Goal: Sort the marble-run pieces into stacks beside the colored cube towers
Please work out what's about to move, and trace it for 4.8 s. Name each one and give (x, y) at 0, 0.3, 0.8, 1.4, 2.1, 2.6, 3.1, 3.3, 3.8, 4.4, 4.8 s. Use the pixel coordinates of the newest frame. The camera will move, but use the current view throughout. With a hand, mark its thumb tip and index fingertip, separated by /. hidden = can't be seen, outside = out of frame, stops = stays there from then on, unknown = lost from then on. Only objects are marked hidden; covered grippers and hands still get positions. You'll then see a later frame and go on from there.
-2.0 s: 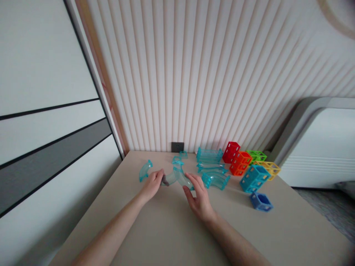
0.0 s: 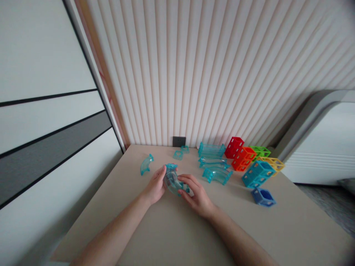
clear teal curved track piece: (172, 184) (171, 183) (171, 184) (168, 202) (174, 197) (175, 199) (167, 206) (168, 208) (175, 189) (174, 181) (173, 180)
clear teal curved track piece: (176, 181) (175, 182) (176, 178) (182, 186) (179, 183) (180, 179) (171, 196) (171, 199) (177, 186) (179, 181) (176, 180)
left hand: (166, 166)/(174, 167) (166, 165)/(173, 164) (171, 170)/(172, 168) (174, 170)/(179, 181) (180, 178)/(179, 173) (180, 182)/(181, 175) (180, 176)/(182, 183) (181, 179)/(185, 182) (173, 170)/(174, 169) (170, 167)/(175, 170) (166, 166)/(173, 163)
right hand: (181, 192)/(176, 180) (180, 194)/(174, 180) (181, 186)/(180, 173) (192, 176)/(188, 167) (182, 183)/(179, 175) (182, 184)/(181, 172) (182, 197)/(170, 189) (183, 196)/(170, 192) (183, 189)/(174, 181) (180, 188)/(178, 175) (181, 189)/(176, 179)

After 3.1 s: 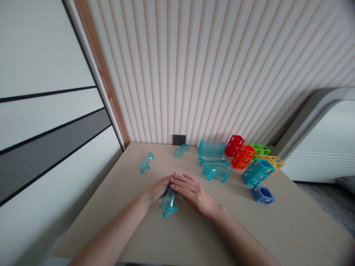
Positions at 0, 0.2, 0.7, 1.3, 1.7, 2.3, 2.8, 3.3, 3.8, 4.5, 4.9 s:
clear teal curved track piece: (168, 203) (168, 205) (175, 187) (175, 179) (173, 178) (173, 178) (175, 173) (178, 166) (179, 164) (178, 170) (178, 173)
clear teal curved track piece: (171, 194) (172, 196) (177, 184) (179, 179) (177, 178) (176, 177) (176, 170) (180, 164) (182, 162) (182, 168) (178, 171)
left hand: (180, 174)/(182, 180) (181, 177)/(185, 179) (173, 167)/(174, 167) (171, 165)/(175, 168) (166, 164)/(174, 161) (166, 165)/(174, 162) (171, 171)/(172, 160) (185, 187)/(188, 173) (185, 188)/(191, 174) (172, 173)/(168, 158) (177, 176)/(172, 163)
right hand: (182, 194)/(171, 187) (183, 193)/(170, 190) (183, 187)/(174, 179) (180, 186)/(178, 173) (181, 187)/(176, 176) (182, 186)/(177, 176) (185, 182)/(183, 171) (185, 179)/(183, 168) (188, 177)/(186, 166) (185, 176)/(185, 165) (184, 182)/(180, 168)

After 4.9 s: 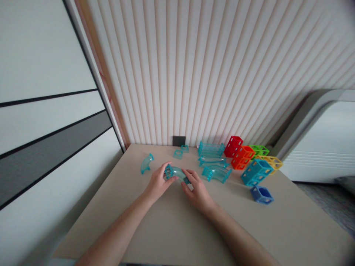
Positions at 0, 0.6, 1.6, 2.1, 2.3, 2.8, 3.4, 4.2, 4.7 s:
clear teal curved track piece: (177, 174) (180, 174) (180, 171) (189, 176) (205, 188) (221, 193) stops
clear teal curved track piece: (178, 171) (180, 172) (180, 169) (189, 174) (205, 185) (221, 190) stops
left hand: (177, 177)/(172, 164) (178, 180)/(174, 164) (176, 174)/(172, 166) (184, 182)/(179, 171) (200, 195)/(195, 182) (211, 198)/(210, 185) (208, 196)/(206, 183) (208, 195)/(205, 187) (208, 194)/(204, 188)
right hand: (184, 183)/(180, 169) (188, 179)/(184, 168) (187, 177)/(191, 164) (197, 182)/(203, 166) (213, 194)/(217, 179) (228, 200)/(230, 188) (227, 200)/(231, 186) (229, 200)/(234, 186) (228, 199)/(235, 185)

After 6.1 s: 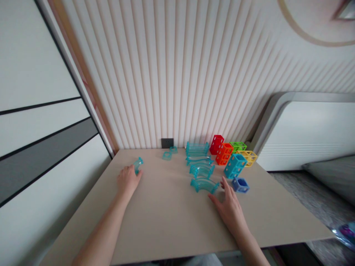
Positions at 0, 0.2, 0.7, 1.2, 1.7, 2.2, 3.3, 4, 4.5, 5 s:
clear teal curved track piece: (137, 166) (138, 165) (157, 157) (206, 182) (205, 180) (205, 180) (206, 181) stops
left hand: (140, 170)/(134, 170) (139, 170)/(136, 169) (152, 168)/(153, 166) (199, 191)/(202, 186) (198, 188)/(195, 171) (199, 187)/(198, 175) (198, 190)/(193, 171) (195, 191)/(195, 177) (196, 192)/(195, 178) (195, 192)/(194, 183)
right hand: (212, 192)/(223, 177) (212, 192)/(222, 177) (216, 190)/(221, 178) (214, 193)/(215, 181) (216, 186)/(215, 178) (214, 187)/(215, 179) (211, 191)/(222, 176) stops

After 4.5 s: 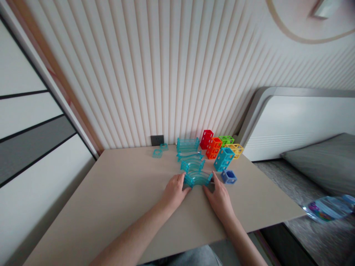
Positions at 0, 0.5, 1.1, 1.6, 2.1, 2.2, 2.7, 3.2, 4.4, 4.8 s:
small teal square connectors: (160, 151) (160, 151) (160, 151) (160, 151) (165, 146) (165, 147) (159, 155) (150, 163) (146, 172) (149, 166)
left hand: (187, 188)/(186, 174) (187, 188)/(186, 179) (178, 182)/(180, 179) (163, 159)/(163, 153) (165, 152)/(164, 148) (164, 152)/(163, 150) (157, 161)/(158, 159) (153, 170)/(156, 165) (152, 170)/(152, 163) (152, 169)/(152, 160)
right hand: (206, 185)/(212, 171) (206, 185)/(211, 172) (207, 185)/(215, 171) (216, 185)/(217, 175) (219, 190)/(216, 184) (219, 190)/(215, 185) (187, 199)/(181, 192) (158, 162)/(156, 154) (151, 181)/(151, 164) (158, 172)/(161, 159)

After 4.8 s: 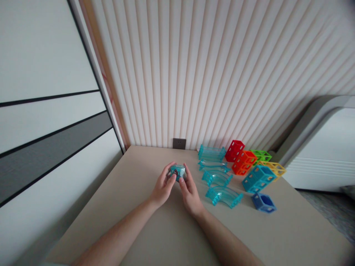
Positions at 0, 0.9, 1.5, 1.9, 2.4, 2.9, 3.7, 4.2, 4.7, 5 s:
left hand: (175, 174)/(175, 164) (178, 177)/(174, 164) (174, 175)/(173, 164) (174, 177)/(173, 165) (176, 179)/(172, 169) (178, 180)/(171, 173) (178, 177)/(180, 177) (176, 173)/(175, 172) stops

